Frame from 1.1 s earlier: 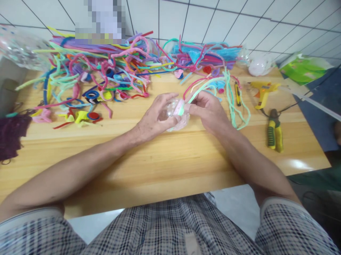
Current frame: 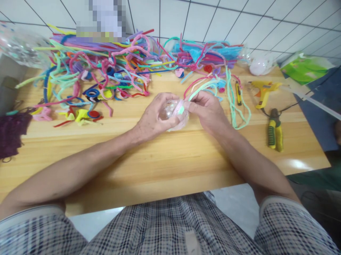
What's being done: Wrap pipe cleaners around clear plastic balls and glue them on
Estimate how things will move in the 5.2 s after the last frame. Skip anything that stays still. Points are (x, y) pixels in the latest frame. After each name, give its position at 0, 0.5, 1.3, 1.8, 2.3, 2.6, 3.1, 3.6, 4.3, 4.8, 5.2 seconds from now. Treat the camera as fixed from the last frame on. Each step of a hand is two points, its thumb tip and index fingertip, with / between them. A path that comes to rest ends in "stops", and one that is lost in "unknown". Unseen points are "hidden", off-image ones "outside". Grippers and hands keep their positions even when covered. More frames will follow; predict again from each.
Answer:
clear plastic ball with pink band: (176, 114) (175, 114) (182, 110) (184, 111) (181, 105) (178, 89) (175, 93) (172, 93) (173, 96) (172, 89) (172, 92)
mint green pipe cleaner: (199, 89) (198, 88) (197, 92) (197, 93) (196, 88) (191, 82) (186, 85) (185, 83) (182, 82) (184, 77) (183, 79)
left hand: (183, 118)/(178, 101) (183, 117)/(178, 101) (186, 134)/(184, 93) (186, 130)/(187, 97) (183, 123)/(185, 90) (175, 109)/(175, 66) (174, 109)/(174, 73) (171, 111)/(170, 74) (172, 117)/(165, 74) (171, 119)/(159, 68) (168, 110)/(168, 71)
right hand: (178, 101)/(188, 104) (178, 103)/(185, 100) (190, 96)/(184, 98) (191, 97)/(184, 99) (188, 92)/(187, 96) (185, 70)/(178, 78) (178, 74)/(173, 78) (178, 73)/(172, 81) (177, 78)/(167, 83) (181, 76)/(167, 78) (179, 77)/(170, 79)

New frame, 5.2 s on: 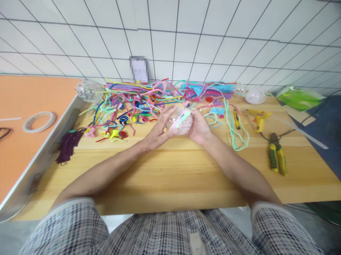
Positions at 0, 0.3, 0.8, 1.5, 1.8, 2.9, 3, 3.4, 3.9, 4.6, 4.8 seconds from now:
clear plastic ball with pink band: (180, 120) (181, 120) (181, 121) (180, 120) (178, 122) (177, 124) (177, 124) (177, 128) (179, 130) (181, 130) (182, 133)
mint green pipe cleaner: (189, 112) (189, 113) (191, 112) (193, 110) (192, 111) (196, 110) (196, 110) (194, 110) (193, 110) (207, 102) (217, 115)
left hand: (177, 134)/(178, 108) (176, 134)/(178, 108) (176, 134)/(179, 108) (175, 130)/(177, 106) (176, 130)/(177, 107) (180, 134)/(178, 112) (180, 135)/(178, 112) (181, 132)/(178, 116) (181, 137)/(180, 118) (184, 139)/(183, 118) (184, 143)/(182, 120)
right hand: (186, 110)/(179, 111) (186, 110)/(178, 111) (186, 110)/(179, 111) (187, 108)/(184, 111) (183, 114)/(181, 111) (184, 113)/(186, 114) (184, 113)/(185, 113) (180, 116)/(182, 116) (191, 105)/(192, 109) (207, 97)/(197, 106) (192, 127)/(190, 126)

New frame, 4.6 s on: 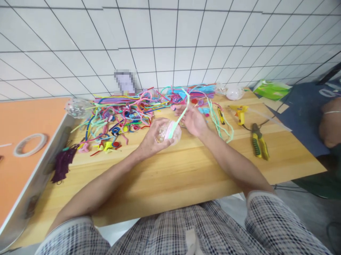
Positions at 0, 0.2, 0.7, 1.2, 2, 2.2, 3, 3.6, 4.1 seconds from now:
clear plastic ball with pink band: (169, 133) (169, 136) (168, 147) (169, 146) (171, 148) (171, 149) (173, 147) (169, 141) (168, 146)
mint green pipe cleaner: (187, 106) (196, 116) (189, 128) (187, 129) (189, 127) (188, 129) (189, 130) (178, 124) (179, 128)
left hand: (173, 141)/(169, 122) (173, 144)/(169, 125) (172, 156)/(168, 136) (173, 157)/(168, 136) (175, 159)/(171, 135) (174, 156)/(171, 136) (175, 160)/(170, 135) (171, 152)/(163, 128) (171, 155)/(165, 131)
right hand: (186, 101)/(180, 110) (176, 129)/(175, 128) (171, 141)/(172, 140) (171, 141)/(174, 139) (171, 144)/(174, 138) (170, 145)/(174, 141) (174, 137)/(176, 135) (175, 140)/(174, 132) (174, 145)/(171, 135)

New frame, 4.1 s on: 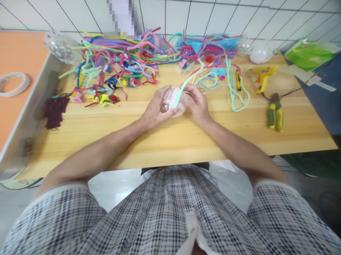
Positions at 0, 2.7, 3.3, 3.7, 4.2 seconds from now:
mint green pipe cleaner: (190, 78) (219, 80) (193, 53) (218, 82) (208, 69)
yellow hot glue gun: (263, 75) (263, 74) (284, 36) (212, 103) (206, 115)
right hand: (183, 95)/(179, 90) (256, 85)/(261, 82) (261, 57)/(263, 50) (206, 104)/(201, 101) (204, 111)/(198, 110)

